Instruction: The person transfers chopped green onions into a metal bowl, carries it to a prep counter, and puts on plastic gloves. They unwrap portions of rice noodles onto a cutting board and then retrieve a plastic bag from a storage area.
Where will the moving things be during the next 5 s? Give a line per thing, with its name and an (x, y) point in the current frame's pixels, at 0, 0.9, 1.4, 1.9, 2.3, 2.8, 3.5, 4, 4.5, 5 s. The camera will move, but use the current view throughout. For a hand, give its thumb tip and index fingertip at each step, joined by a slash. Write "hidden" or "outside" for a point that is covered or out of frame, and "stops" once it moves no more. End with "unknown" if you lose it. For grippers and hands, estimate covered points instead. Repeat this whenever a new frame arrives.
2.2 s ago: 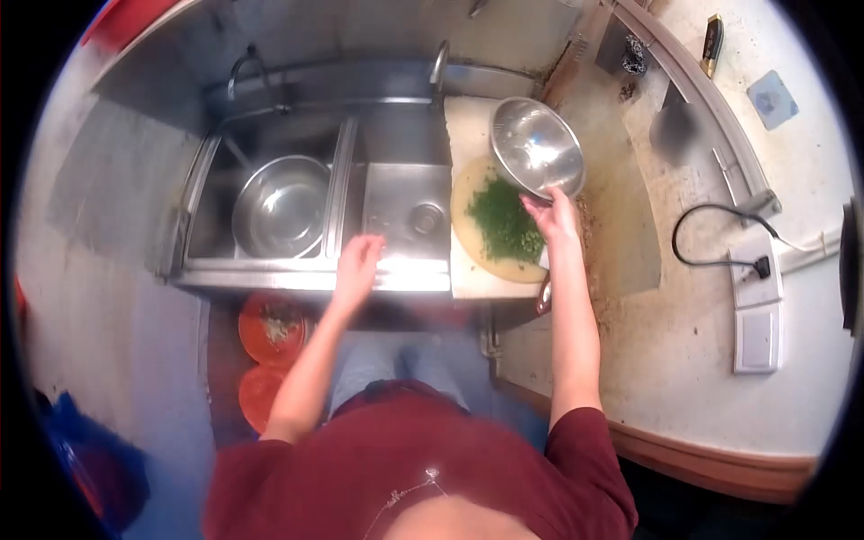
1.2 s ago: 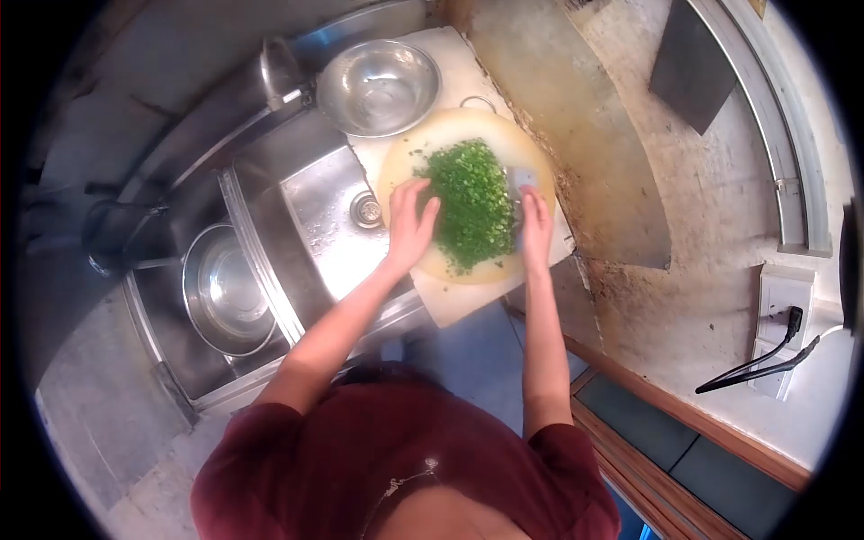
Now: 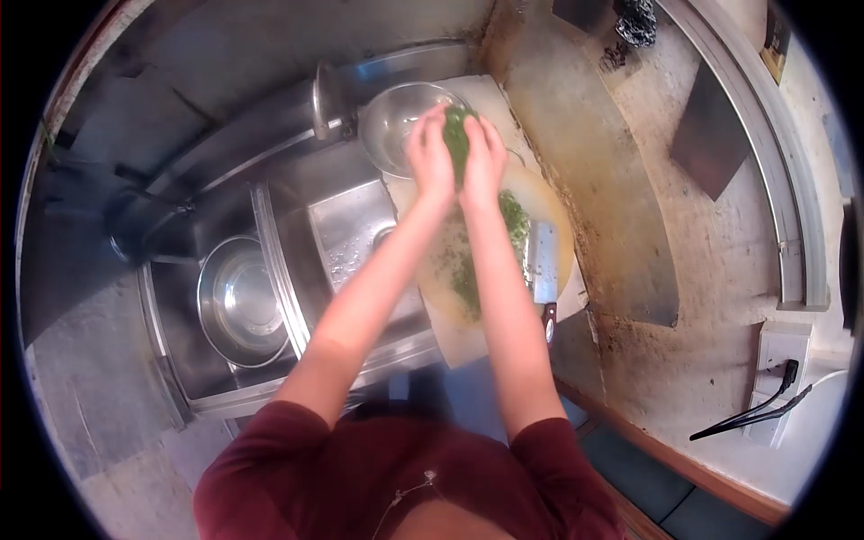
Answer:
chopped green onions: (456, 139) (494, 255) (504, 221) (435, 120) (415, 137) (415, 137) (430, 123) (431, 139) stops
cleaver with reddish-brown handle: (544, 267) (544, 267) (544, 267) (544, 267) (544, 267) (544, 267) (544, 267) (544, 267) (536, 270) (516, 203)
left hand: (436, 117)/(447, 107) (475, 199)/(476, 192) (496, 199)/(505, 193) (421, 94)/(432, 89) (448, 171)/(452, 167) (492, 253)/(497, 240) (416, 97)/(426, 92) (405, 108)/(410, 103) (504, 324)/(498, 270) (491, 308)/(478, 254)
right hand: (471, 121)/(471, 112) (541, 214)/(537, 205) (523, 204)/(512, 196) (449, 96)/(440, 92) (530, 210)/(526, 202) (509, 262)/(513, 248) (445, 106)/(441, 98) (458, 122)/(458, 111) (546, 319)/(553, 315) (546, 245)/(547, 232)

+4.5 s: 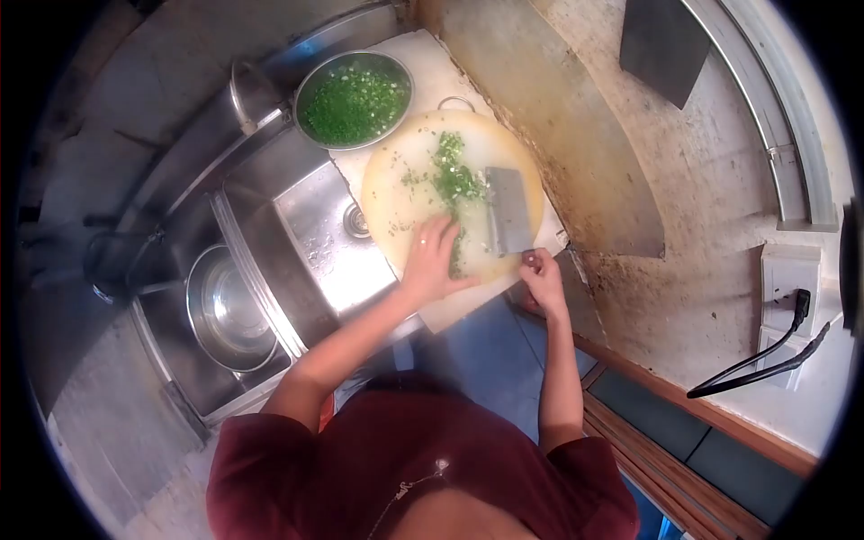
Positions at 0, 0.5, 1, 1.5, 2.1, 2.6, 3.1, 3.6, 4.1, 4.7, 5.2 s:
cleaver with reddish-brown handle: (509, 216) (478, 153) (505, 143) (484, 199) (534, 241) (451, 215) (416, 144) (490, 155) (421, 188) (457, 227) (370, 188)
left hand: (474, 278)/(456, 223) (458, 264)/(432, 210) (458, 249)/(421, 192) (458, 254)/(421, 195) (455, 225)/(419, 174) (465, 227)/(427, 186) (434, 159)/(386, 117) (351, 78)/(353, 76) (350, 179)/(359, 175) (389, 188)/(387, 172) (325, 82)/(333, 78)
right hand: (523, 266)/(531, 261) (507, 187)/(506, 174) (524, 183)/(527, 176) (521, 243)/(519, 229) (539, 279)/(533, 280) (453, 271)/(452, 275) (419, 216)/(418, 217) (500, 200)/(506, 195) (463, 223)/(462, 214) (462, 274)/(459, 274) (394, 259)/(397, 241)

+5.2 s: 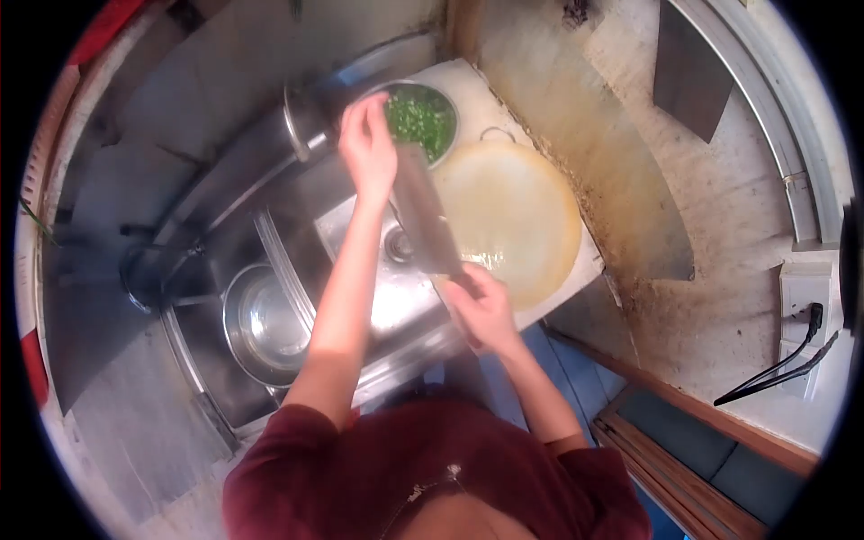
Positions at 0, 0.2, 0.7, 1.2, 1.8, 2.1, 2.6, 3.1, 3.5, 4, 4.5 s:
large steel mixing bowl: (408, 124) (408, 124) (400, 130) (433, 187) (581, 511) outside outside outside outside outside outside
chopped green onions: (414, 127) (414, 127) (400, 134) (423, 198) (585, 521) outside outside outside outside outside outside
cleaver with reddish-brown handle: (428, 219) (500, 211) (514, 222) (550, 319) (589, 481) hidden hidden hidden hidden hidden hidden
left hand: (382, 115)/(388, 110) (397, 103)/(396, 101) (381, 167)/(384, 176) (376, 218)/(382, 206) (598, 507)/(596, 500) (666, 486)/(656, 488) outside outside outside (795, 383)/(805, 356) (600, 539)/(600, 533)
right hand: (450, 286)/(452, 269) (513, 258)/(512, 250) (522, 251)/(528, 260) (445, 198)/(455, 181) outside/(565, 536) outside outside outside (632, 530)/(635, 525) outside outside

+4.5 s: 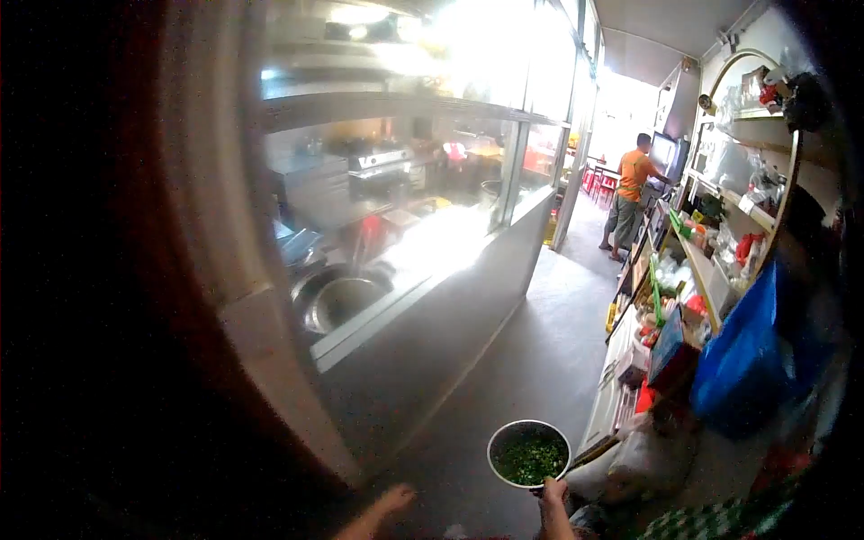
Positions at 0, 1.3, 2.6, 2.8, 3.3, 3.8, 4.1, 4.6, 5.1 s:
large steel mixing bowl: (529, 454) (597, 228) (535, 192) (523, 183) (505, 179) (500, 158) (480, 157) (450, 166) (391, 172)
chopped green onions: (529, 460) (597, 229) (537, 192) (524, 182) (506, 179) (501, 157) (481, 156) (452, 164) (394, 170)
left hand: (410, 495)/(408, 492) (585, 231)/(585, 235) (534, 196)/(533, 197) (522, 187)/(523, 188) (507, 185)/(507, 187) (508, 161)/(507, 163) (491, 161)/(490, 164) (461, 170)/(460, 173) (410, 173)/(408, 179)
right hand: (547, 478)/(551, 472) (608, 240)/(606, 242) (574, 140)/(574, 137) (573, 136)/(573, 133) (534, 196)/(534, 198) (487, 163)/(484, 166) (473, 159)/(473, 163) (445, 164)/(444, 168) (394, 170)/(393, 173)

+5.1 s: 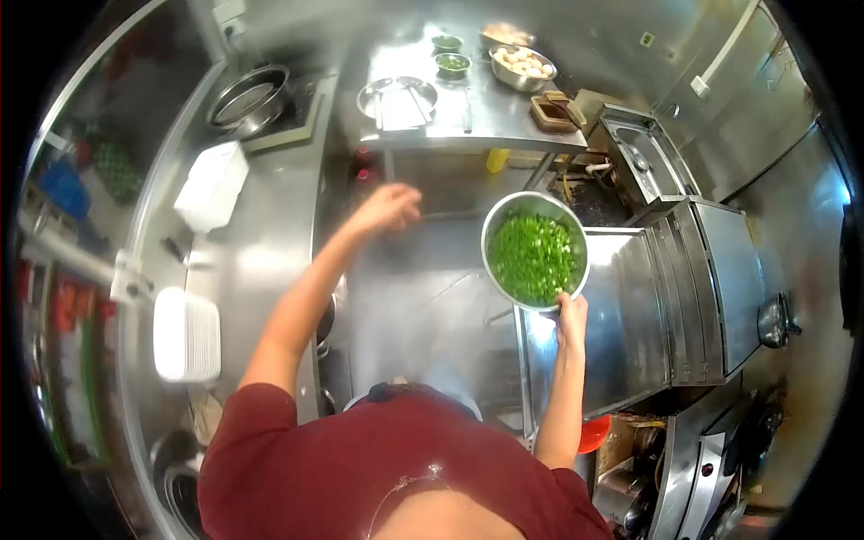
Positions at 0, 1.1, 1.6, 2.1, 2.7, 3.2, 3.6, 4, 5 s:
large steel mixing bowl: (536, 251) (474, 68) (462, 55) (462, 55) (462, 55) (462, 55) (462, 55) hidden hidden
chopped green onions: (533, 258) (474, 67) (461, 55) (461, 55) (461, 55) (461, 55) (461, 55) hidden hidden
small steel bowl of green onions: (452, 63) (426, 62) (412, 46) (457, 77) (456, 81) (463, 83) (463, 83) hidden hidden
slim metal utensil: (467, 111) hidden hidden (475, 79) (488, 78) hidden hidden hidden hidden
left hand: (414, 196)/(416, 198) (410, 59)/(406, 65) (393, 46)/(393, 51) (441, 72)/(441, 77) (441, 77)/(437, 83) (443, 55)/(445, 58) (511, 60)/(518, 62) (513, 317)/(517, 321) outside
right hand: (562, 299)/(558, 293) (491, 83)/(491, 88) (471, 68)/(471, 75) (474, 118)/(481, 118) (480, 117)/(487, 117) (485, 59)/(483, 65) (486, 107)/(489, 108) (483, 327)/(497, 328) outside

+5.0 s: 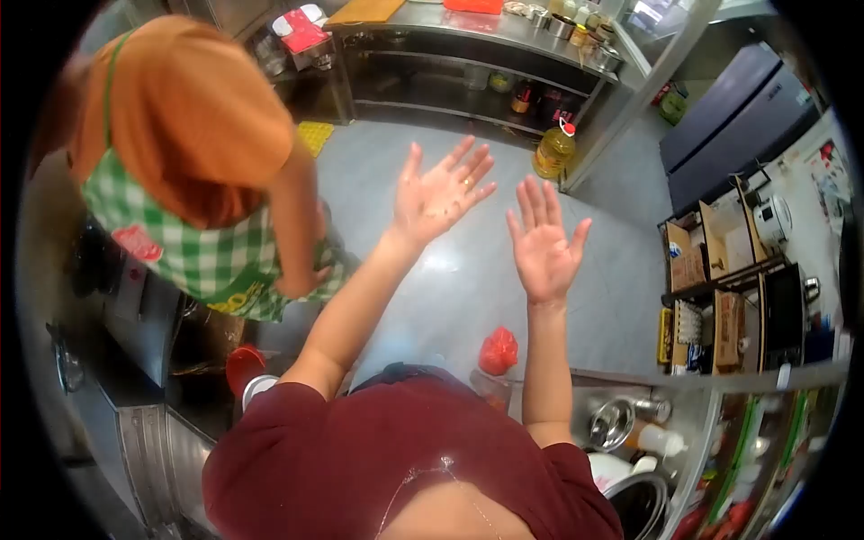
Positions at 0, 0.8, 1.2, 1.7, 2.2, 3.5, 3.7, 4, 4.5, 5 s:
left hand: (415, 146)/(471, 144) (434, 108)/(430, 108) (412, 81)/(411, 91) (433, 78)/(432, 83) (510, 80)/(508, 83) (721, 377)/(716, 378) (703, 390)/(698, 389) (699, 386)/(698, 382) outside outside
right hand: (583, 221)/(545, 185) (535, 20)/(524, 16) (501, 75)/(502, 80) (506, 74)/(510, 79) (530, 180)/(531, 187) (613, 357)/(611, 351) (639, 397)/(637, 397) (688, 484)/(683, 484) (601, 520)/(597, 517) outside

